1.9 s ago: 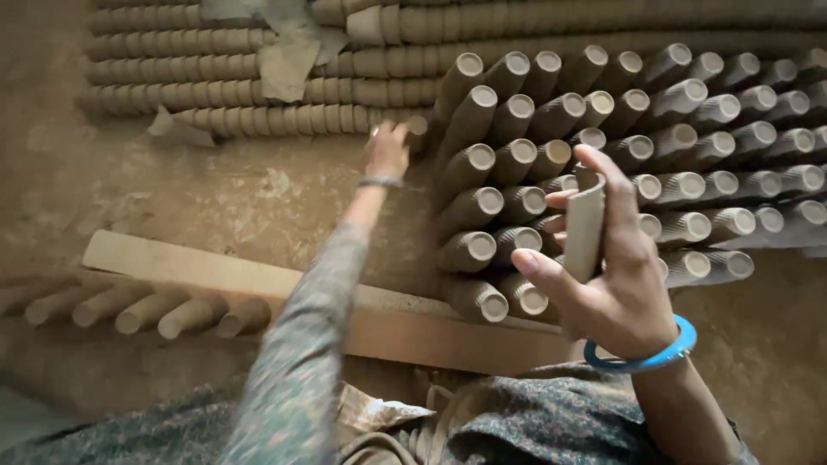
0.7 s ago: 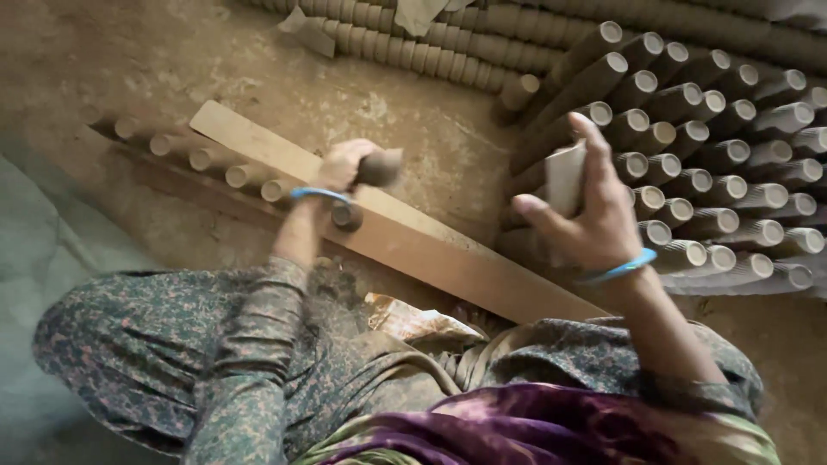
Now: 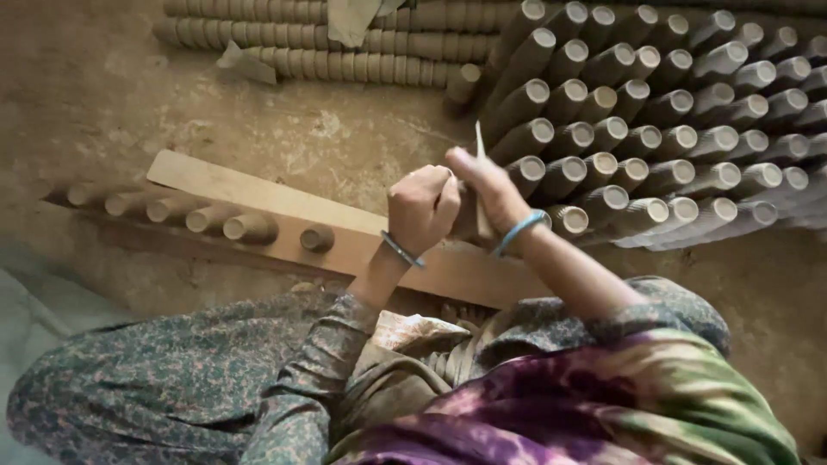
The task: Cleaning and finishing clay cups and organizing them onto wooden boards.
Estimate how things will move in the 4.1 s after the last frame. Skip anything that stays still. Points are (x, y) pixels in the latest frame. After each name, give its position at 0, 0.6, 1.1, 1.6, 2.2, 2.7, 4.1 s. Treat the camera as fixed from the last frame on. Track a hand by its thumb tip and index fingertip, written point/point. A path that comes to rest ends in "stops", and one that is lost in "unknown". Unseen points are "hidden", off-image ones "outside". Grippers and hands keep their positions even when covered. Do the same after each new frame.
flat grey sanding tile: (482, 187) (481, 161) (445, 200) (495, 183) (442, 210) (493, 171) (608, 172)
ribbed clay cup: (460, 211) (466, 217) (466, 212) (466, 207) (471, 216) (475, 223) (449, 84)
left hand: (449, 179)/(446, 186) (453, 189)/(454, 203) (454, 221)/(454, 188) (445, 176)/(461, 186) (461, 180)/(475, 177) (458, 186)/(468, 199) (454, 91)/(432, 65)
right hand: (458, 159)/(450, 152) (450, 160)/(472, 113) (422, 216)/(465, 117) (488, 152)/(471, 139) (414, 252)/(413, 167) (471, 140)/(471, 127) (684, 106)/(618, 86)

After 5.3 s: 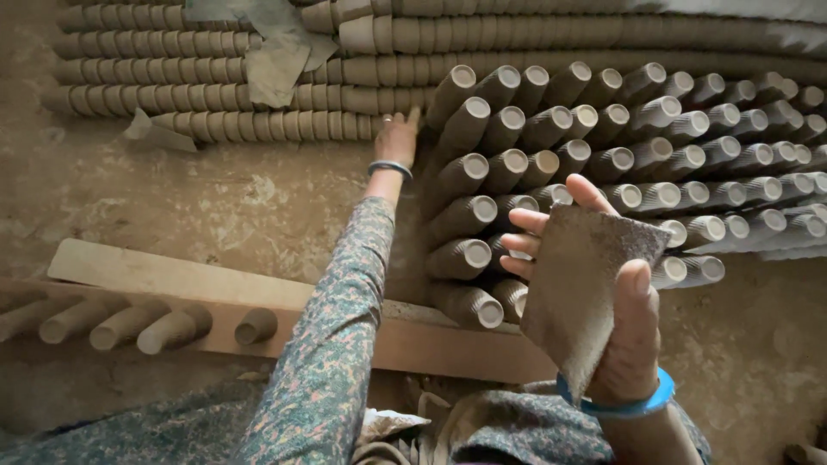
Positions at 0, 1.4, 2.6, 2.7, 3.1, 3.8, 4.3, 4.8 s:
flat grey sanding tile: (584, 291) (372, 366) (408, 324) (391, 336) (413, 304) (414, 295) (395, 281) (442, 274)
ribbed clay cup: (411, 124) (400, 188) stops
ribbed clay cup: (255, 327) hidden (363, 281) (365, 300) (384, 322) (385, 346) (387, 326) (375, 302)
left hand: (409, 128)/(415, 108) (381, 288)/(385, 268) (339, 240)/(357, 266) (367, 251)/(380, 275) (359, 274)/(366, 292) (360, 286)/(366, 296) (381, 283)/(381, 297) (353, 245)/(380, 249)
right hand: (652, 267)/(571, 181) (369, 365)/(311, 345) (379, 337)/(407, 256) (375, 343)/(370, 284) (372, 302)/(389, 252) (379, 274)/(376, 271) (361, 295)/(392, 223) (421, 247)/(441, 214)

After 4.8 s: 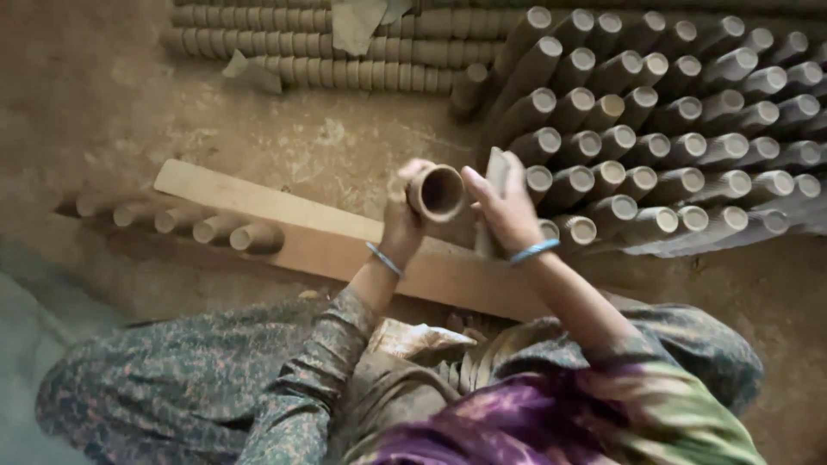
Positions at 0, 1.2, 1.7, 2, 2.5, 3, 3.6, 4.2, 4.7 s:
flat grey sanding tile: (491, 200) (638, 145) (631, 158) (606, 160) (553, 168) (549, 167) (426, 219) (474, 186) (463, 181)
ribbed clay cup: (435, 192) (466, 54) (472, 62) stops
ribbed clay cup: (247, 238) (247, 238) (247, 238) (247, 238) (224, 236) (277, 227) (389, 207) (443, 230) (433, 229)
left hand: (411, 167)/(435, 173) (464, 67)/(464, 57) (436, 125)/(431, 95) (309, 208)/(301, 201) (259, 227)/(256, 227) (293, 225)/(289, 217) (396, 160)/(418, 179) (438, 186)/(453, 204) (430, 188)/(446, 182)
right hand: (474, 166)/(493, 147) (609, 125)/(654, 72) (606, 127)/(646, 74) (573, 141)/(609, 75) (514, 159)/(549, 89) (512, 159)/(544, 89) (413, 253)/(410, 171) (462, 146)/(455, 142) (442, 175)/(470, 129)

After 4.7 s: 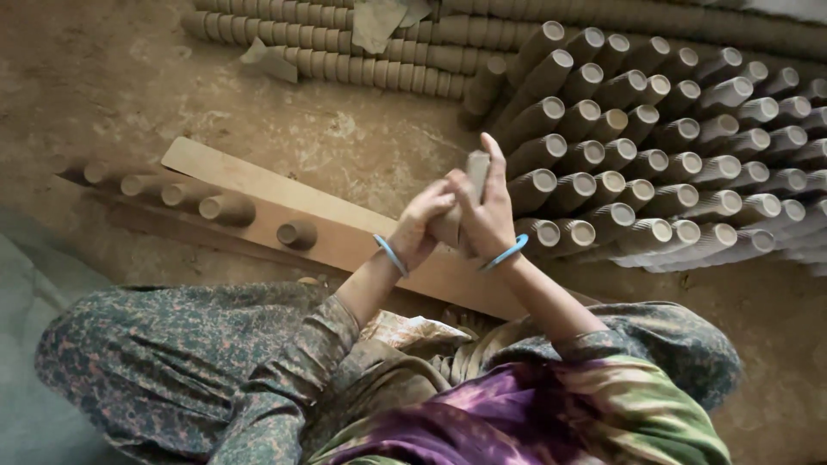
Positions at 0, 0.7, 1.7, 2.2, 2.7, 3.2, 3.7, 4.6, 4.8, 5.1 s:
flat grey sanding tile: (474, 187) (477, 212) (480, 205) (485, 228) (489, 192) (528, 165) (645, 162) (663, 141) (646, 146) (624, 153)
ribbed clay cup: (446, 225) (457, 230) (463, 234) (473, 191) (445, 197) (473, 217) (461, 92) (497, 59) stops
left hand: (441, 191)/(457, 187) (441, 193)/(457, 211) (449, 189)/(463, 208) (466, 181)/(456, 147) (423, 155)/(458, 168) (461, 176)/(475, 183) (466, 104)/(446, 84) (468, 100)/(469, 80) (392, 177)/(384, 167) (325, 237)/(313, 218)
right hand: (454, 179)/(485, 137) (482, 167)/(462, 169) (497, 156)/(455, 164) (509, 149)/(466, 158) (461, 185)/(503, 129) (506, 138)/(551, 110) (637, 102)/(668, 67) (636, 118)/(683, 57) (617, 128)/(659, 61) (602, 121)/(626, 62)

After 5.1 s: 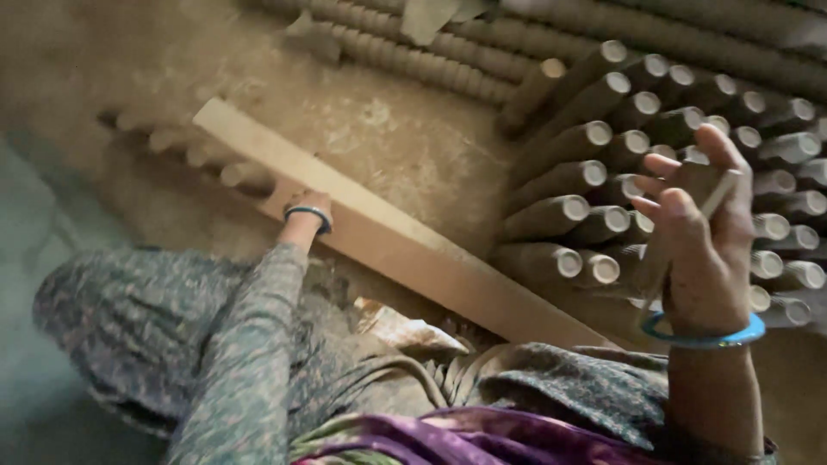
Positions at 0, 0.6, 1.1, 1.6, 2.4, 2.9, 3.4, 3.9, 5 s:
flat grey sanding tile: (682, 232) (630, 233) (624, 234) (612, 239) (599, 238) (510, 239) (538, 223) (573, 203) (682, 204)
ribbed clay cup: (310, 231) (323, 226) (320, 231) (317, 235) (332, 223) (396, 233) (556, 256) (507, 173) (572, 68)
ribbed clay cup: hidden hidden hidden hidden (348, 234) (395, 310) stops
left hand: (330, 231)/(320, 209) (333, 216)/(329, 206) (334, 211)/(336, 210) (324, 235)/(311, 225) (343, 222)/(330, 204) (524, 224)/(529, 213) (499, 189)/(515, 204) (462, 135)/(474, 149) (550, 63)/(540, 53)
right hand: (667, 196)/(704, 130) (613, 196)/(640, 144) (603, 200)/(634, 147) (582, 210)/(617, 153) (562, 210)/(602, 151) (465, 246)/(512, 171) (580, 182)/(523, 172) (544, 196)/(593, 135) (761, 141)/(717, 129)

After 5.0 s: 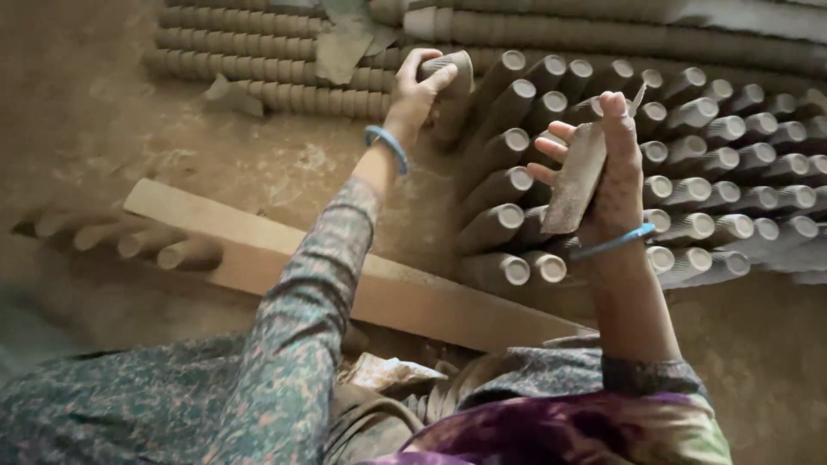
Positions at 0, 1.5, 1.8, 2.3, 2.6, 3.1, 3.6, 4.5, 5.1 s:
flat grey sanding tile: (581, 174) (560, 174) (560, 177) (554, 176) (558, 175) (548, 168) (549, 170) (427, 205) (442, 245)
ribbed clay cup: (447, 72) (460, 83) stops
ribbed clay cup: (354, 341) (354, 341) (354, 341) (354, 341) (335, 319) (318, 312) (318, 303) (359, 260) (409, 208)
left hand: (448, 66)/(439, 58) (359, 365)/(359, 351) (356, 352)/(353, 345) (371, 349)/(372, 336) (356, 336)/(352, 328) (360, 327)/(360, 313) (357, 301)/(356, 294) (424, 210)/(439, 213) (414, 165)/(412, 168)
right hand: (623, 106)/(597, 100) (572, 119)/(569, 95) (564, 121)/(564, 97) (555, 125)/(559, 98) (559, 123)/(562, 95) (552, 121)/(552, 91) (552, 131)/(557, 96) (398, 225)/(415, 163) (461, 183)/(422, 183)

